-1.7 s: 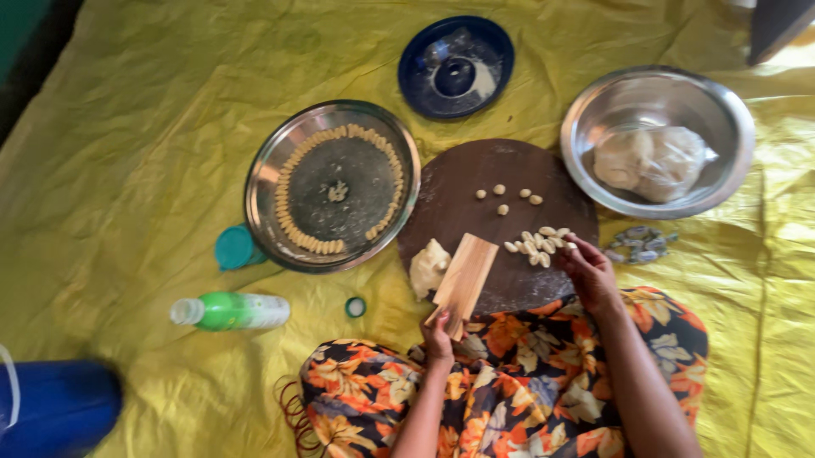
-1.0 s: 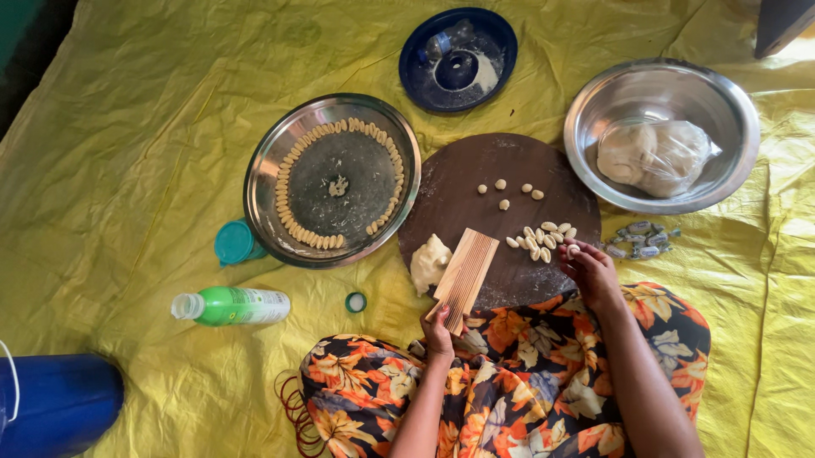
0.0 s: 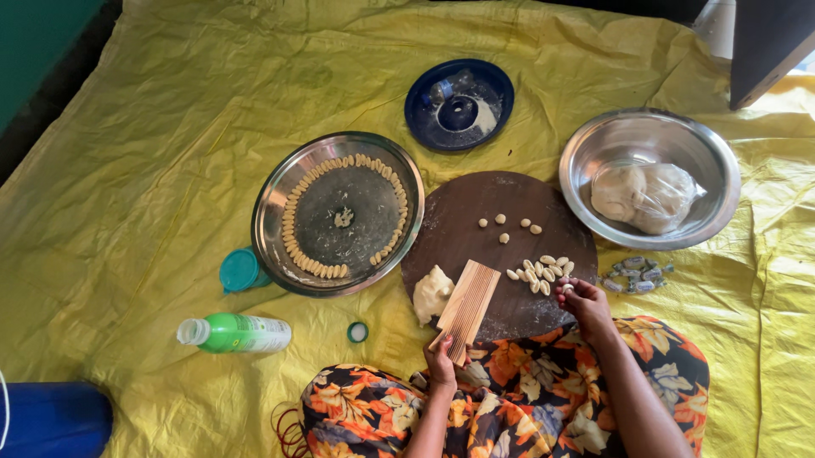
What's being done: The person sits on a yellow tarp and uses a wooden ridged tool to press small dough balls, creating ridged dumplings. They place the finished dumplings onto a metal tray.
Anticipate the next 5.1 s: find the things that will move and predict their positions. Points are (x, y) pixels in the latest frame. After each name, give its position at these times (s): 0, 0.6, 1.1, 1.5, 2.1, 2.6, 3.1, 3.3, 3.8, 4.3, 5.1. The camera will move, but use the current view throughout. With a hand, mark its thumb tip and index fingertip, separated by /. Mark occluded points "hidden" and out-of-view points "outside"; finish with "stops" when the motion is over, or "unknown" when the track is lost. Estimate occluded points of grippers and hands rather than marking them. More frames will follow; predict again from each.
ridged wooden board: (467, 307) (470, 305) (466, 305) (478, 305) (485, 308) (489, 308) (489, 310) (490, 312) (487, 310) (486, 310) (474, 303)
small dough ball: (568, 289) (520, 299) (506, 303) (492, 306) (474, 311) (484, 310) (486, 308) (487, 308) (490, 306) (492, 300) (488, 286)
left hand: (447, 335)/(461, 337) (449, 334)/(459, 332) (450, 333)/(462, 333) (456, 337)/(459, 336) (460, 343)/(471, 343) (465, 343)/(470, 340) (465, 345)/(466, 343) (466, 347)/(466, 345) (464, 346)/(466, 342) (462, 345)/(463, 341) (456, 329)/(463, 329)
right hand: (563, 284)/(558, 278) (518, 297)/(515, 292) (471, 295)/(473, 271) (467, 311)/(472, 294) (463, 319)/(463, 298) (473, 316)/(494, 292) (476, 313)/(505, 324) (478, 308)/(504, 327) (484, 298)/(508, 316) (486, 290)/(507, 306) (487, 270)/(495, 269)

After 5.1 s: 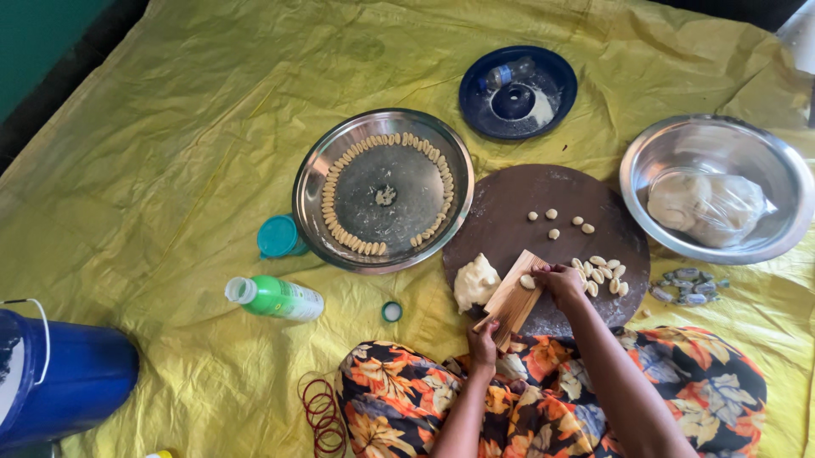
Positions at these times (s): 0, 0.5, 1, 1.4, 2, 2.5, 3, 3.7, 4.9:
small dough ball: (527, 281) (527, 282) (533, 281) (559, 274) (556, 257) (553, 245) stops
small dough ball: (554, 234) (554, 234) (554, 234) (554, 234) (552, 231) (621, 259) (639, 273) (662, 273) (660, 264)
right hand: (530, 265)/(537, 265) (537, 256)/(540, 275) (524, 279)/(539, 262) (537, 273)/(561, 257) (553, 237)/(546, 225) (614, 257)/(619, 244) (639, 273)/(636, 260) (653, 265)/(648, 257) (660, 264)/(662, 252)

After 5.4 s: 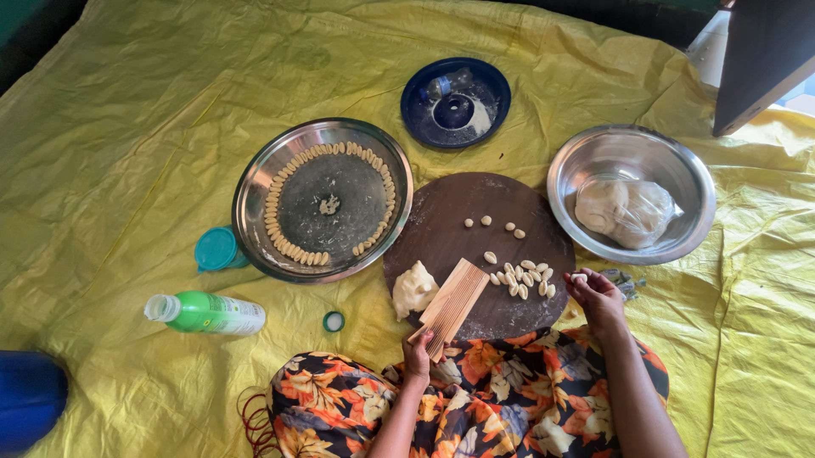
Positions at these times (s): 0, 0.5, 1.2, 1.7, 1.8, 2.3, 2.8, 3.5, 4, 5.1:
right hand: (579, 276)/(580, 268) (584, 277)/(584, 267) (582, 279)/(582, 272) (587, 274)/(585, 267) (590, 271)/(586, 271) (584, 280)/(584, 272) (586, 275)/(586, 267) (591, 277)/(592, 267) (594, 276)/(601, 264) (592, 276)/(591, 269)

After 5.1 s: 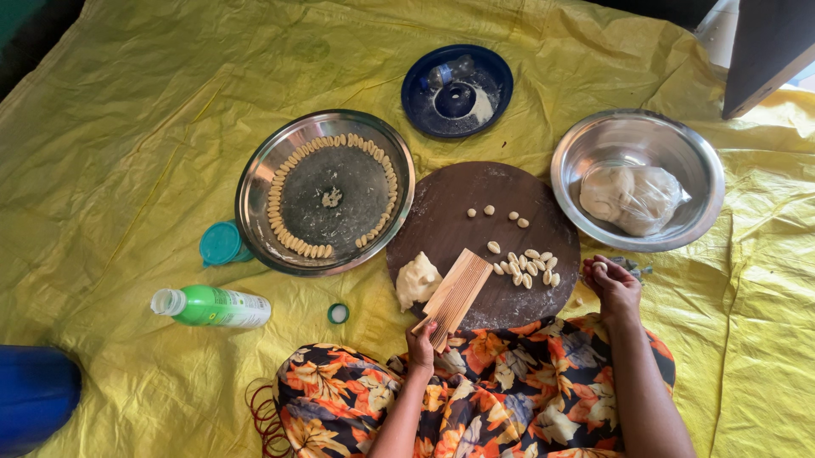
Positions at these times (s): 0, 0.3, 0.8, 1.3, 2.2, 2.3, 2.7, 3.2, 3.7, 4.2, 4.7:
small dough ball: (599, 267) (593, 265) (594, 268) (588, 262) (586, 264) (585, 263) (587, 270) (581, 275) (461, 294) (449, 305) (453, 304)
right hand: (597, 264)/(596, 257) (590, 274)/(591, 255) (595, 264)/(590, 257) (593, 264)/(588, 258) (606, 259)/(591, 250) (594, 266)/(595, 250) (587, 269)/(585, 262) (580, 271)/(575, 265) (459, 295)/(463, 291) (449, 303)/(459, 300) (448, 308)/(465, 299)

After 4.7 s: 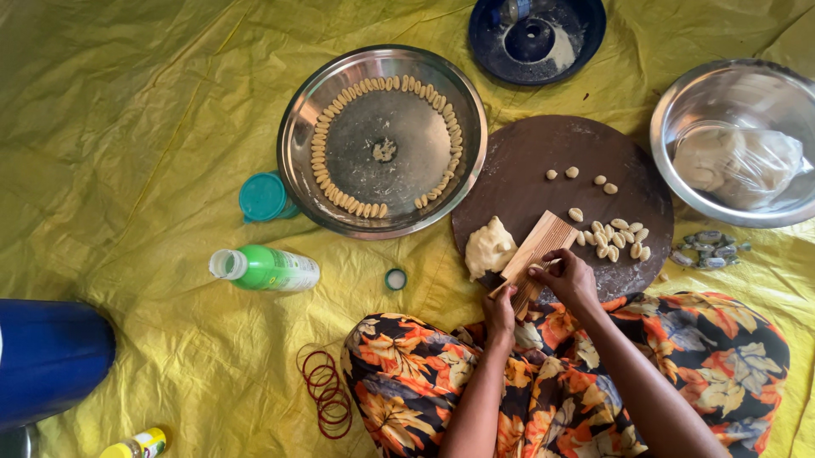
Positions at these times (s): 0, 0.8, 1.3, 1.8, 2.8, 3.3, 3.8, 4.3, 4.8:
small dough ball: (535, 268) (535, 268) (534, 268) (538, 266) (537, 244) (536, 249) (540, 247) stops
right hand: (531, 273)/(548, 264) (528, 271)/(558, 293) (531, 264)/(556, 287) (537, 259)/(559, 279) (544, 231)/(554, 235) (556, 224)/(552, 242) (541, 241)/(546, 240) (554, 232)/(552, 229) (539, 242)/(556, 227)

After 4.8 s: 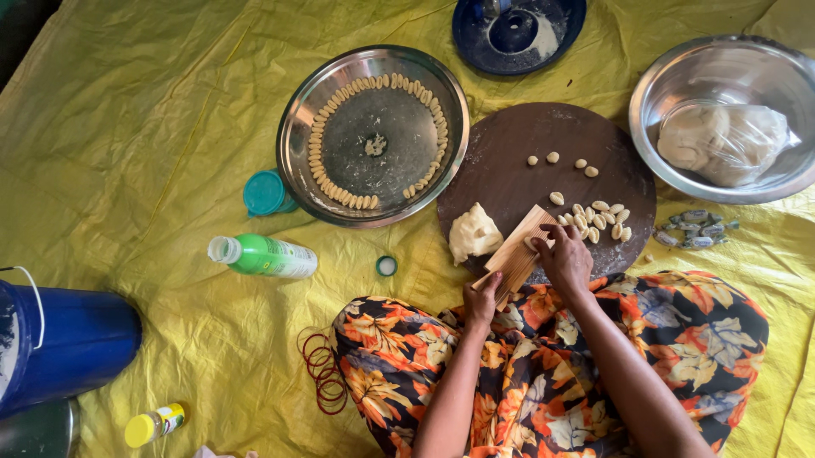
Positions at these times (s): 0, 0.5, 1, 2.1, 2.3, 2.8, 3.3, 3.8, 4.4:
ridged wooden board: (520, 253) (522, 253) (513, 237) stops
small dough ball: (531, 244) (551, 231) hidden hidden hidden hidden hidden hidden hidden
small dough ball: (591, 172) (591, 172) (591, 172) (663, 215) (664, 213) (665, 209) (663, 222) (668, 216) (671, 215)
right hand: (527, 241)/(545, 228) (538, 244)/(566, 220) (609, 192)/(622, 170) (661, 214)/(651, 206) (657, 215)/(649, 206) (662, 215)/(652, 201) (652, 219)/(646, 210) (660, 212)/(653, 203) (664, 211)/(658, 198)

